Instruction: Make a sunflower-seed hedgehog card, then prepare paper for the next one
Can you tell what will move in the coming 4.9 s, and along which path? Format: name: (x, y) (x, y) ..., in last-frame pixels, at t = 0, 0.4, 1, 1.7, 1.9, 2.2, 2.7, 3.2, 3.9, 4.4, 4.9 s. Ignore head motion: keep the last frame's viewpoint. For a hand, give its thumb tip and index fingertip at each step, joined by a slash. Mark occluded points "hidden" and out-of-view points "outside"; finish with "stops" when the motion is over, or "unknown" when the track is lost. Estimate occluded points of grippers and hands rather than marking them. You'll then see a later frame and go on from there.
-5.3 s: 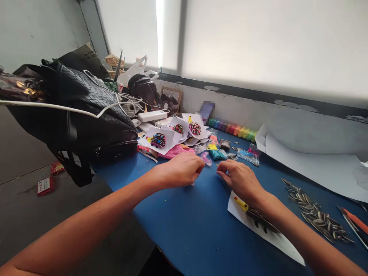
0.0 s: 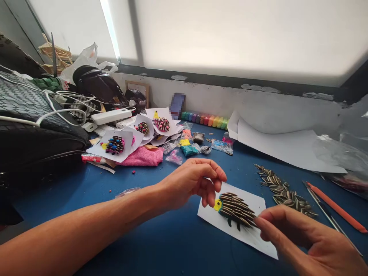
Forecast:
small red clay piece: hidden hidden hidden hidden hidden hidden hidden hidden hidden (258, 198) (248, 201)
left hand: (218, 177)/(224, 181) (231, 174)/(225, 178) (231, 181)/(231, 182) (234, 164)/(218, 182) (233, 173)/(228, 184) (231, 176)/(230, 182) (234, 173)/(225, 183) (235, 174)/(225, 185) (242, 189)/(234, 183) (222, 211)/(231, 176) (215, 219)/(227, 186)

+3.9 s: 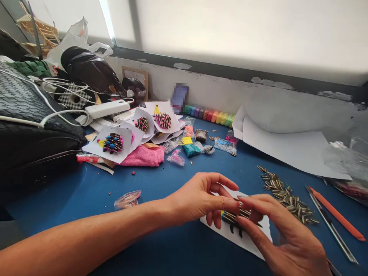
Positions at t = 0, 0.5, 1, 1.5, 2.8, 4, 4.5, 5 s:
small red clay piece: hidden (264, 208) (253, 210) (251, 212) (246, 210) (250, 217) stops
left hand: (253, 208)/(241, 194) (226, 222)/(237, 184) (218, 228)/(232, 193) (219, 227)/(231, 194) (219, 226)/(232, 197) (224, 209)/(234, 187) (196, 155)/(196, 150) (214, 154)/(214, 149)
right hand: (239, 217)/(235, 205) (264, 213)/(260, 203) (263, 214)/(256, 213) (252, 215)/(244, 210) (260, 218)/(245, 210) (270, 210)/(264, 210) (277, 212)/(265, 208) (287, 215)/(269, 209)

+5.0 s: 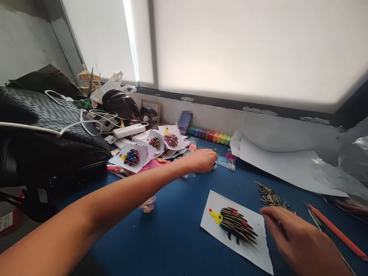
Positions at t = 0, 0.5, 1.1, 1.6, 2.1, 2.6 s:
small clear bag of dark clay: (214, 166) (244, 187) (254, 211) (265, 220) (250, 212) (249, 208)
left hand: (212, 168)/(213, 164) (249, 200)/(248, 185) (257, 217)/(247, 209) (263, 229)/(261, 224) (252, 202)/(256, 207) (250, 203)/(252, 201)
right hand: (268, 214)/(257, 214) (267, 208)/(259, 207) (256, 214)/(252, 213) (260, 212)/(264, 232) (257, 212)/(259, 230) (258, 211)/(255, 218)

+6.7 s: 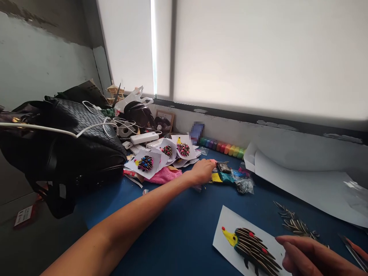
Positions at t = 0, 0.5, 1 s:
small bag of salmon-pink clay: (212, 163) (229, 172) (266, 192)
left hand: (216, 178)/(215, 170) (217, 170)/(215, 164) (277, 200)/(263, 198)

